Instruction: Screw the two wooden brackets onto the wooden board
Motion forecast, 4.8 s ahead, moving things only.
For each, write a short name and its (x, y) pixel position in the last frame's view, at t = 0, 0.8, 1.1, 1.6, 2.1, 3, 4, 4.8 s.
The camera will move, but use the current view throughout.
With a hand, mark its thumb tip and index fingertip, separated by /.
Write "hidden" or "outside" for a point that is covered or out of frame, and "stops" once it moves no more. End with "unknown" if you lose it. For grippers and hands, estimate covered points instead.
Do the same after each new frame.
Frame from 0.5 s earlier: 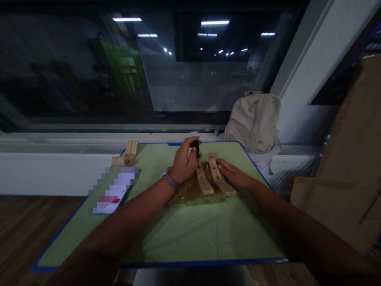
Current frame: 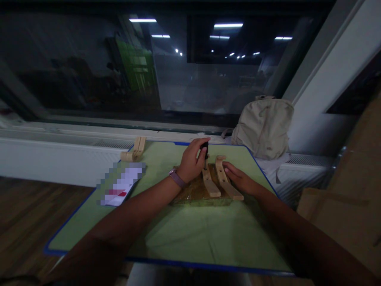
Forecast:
left hand: (206, 148)/(212, 139) (206, 149)/(209, 139) (211, 150)/(209, 142) (208, 149)/(211, 140) (205, 148)/(206, 139) (205, 148)/(205, 140) stops

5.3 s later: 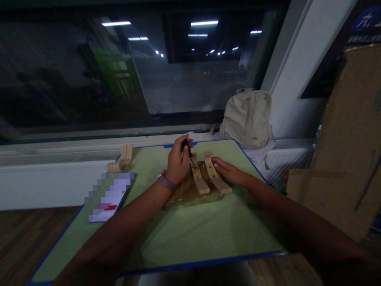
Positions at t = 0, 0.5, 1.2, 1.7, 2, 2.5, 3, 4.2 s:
left hand: (187, 147)/(189, 137) (188, 148)/(187, 135) (193, 149)/(193, 141) (193, 149)/(192, 137) (188, 149)/(188, 139) (191, 148)/(191, 138) (195, 148)/(193, 141) (190, 148)/(192, 141)

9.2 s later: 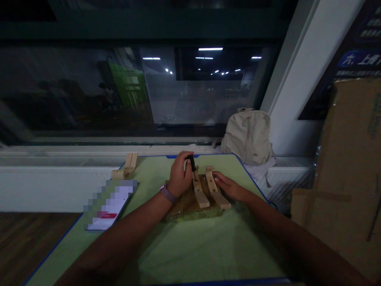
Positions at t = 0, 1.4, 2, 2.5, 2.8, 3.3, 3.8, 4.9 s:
left hand: (189, 160)/(194, 154) (192, 161)/(196, 154) (195, 161)/(196, 155) stops

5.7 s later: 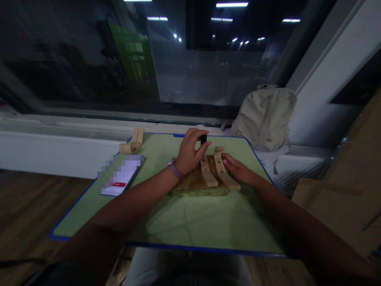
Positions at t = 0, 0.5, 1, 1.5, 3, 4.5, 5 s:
black-handled screwdriver: (204, 144) (204, 142) (203, 142) (205, 144) (200, 137) (158, 149) (156, 149)
left hand: (211, 142)/(209, 133) (205, 141)/(208, 132) (205, 140)/(209, 130) (210, 144)/(212, 133) (203, 135)/(200, 125) (163, 146)/(162, 144) (161, 147)/(160, 142)
right hand: (222, 159)/(213, 155) (222, 159)/(214, 155) (222, 159)/(213, 155) (222, 160)/(213, 155) (223, 159)/(214, 156) (258, 153)/(262, 132) (162, 223)/(158, 214)

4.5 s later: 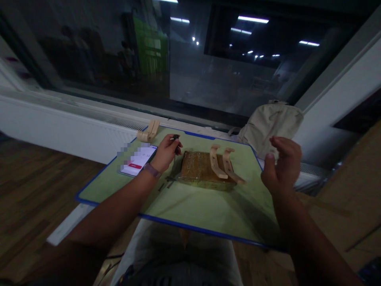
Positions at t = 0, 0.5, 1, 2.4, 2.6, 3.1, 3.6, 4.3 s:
small dark screw: (170, 184) (170, 184) hidden hidden (228, 159) (216, 163) (218, 167) (216, 167)
right hand: (265, 157)/(272, 140) (173, 205)/(168, 197) (169, 195)/(169, 195) (198, 195)/(193, 195) (233, 162)/(223, 160) (220, 162)/(215, 164) (218, 163)/(214, 167) (216, 163)/(214, 167)

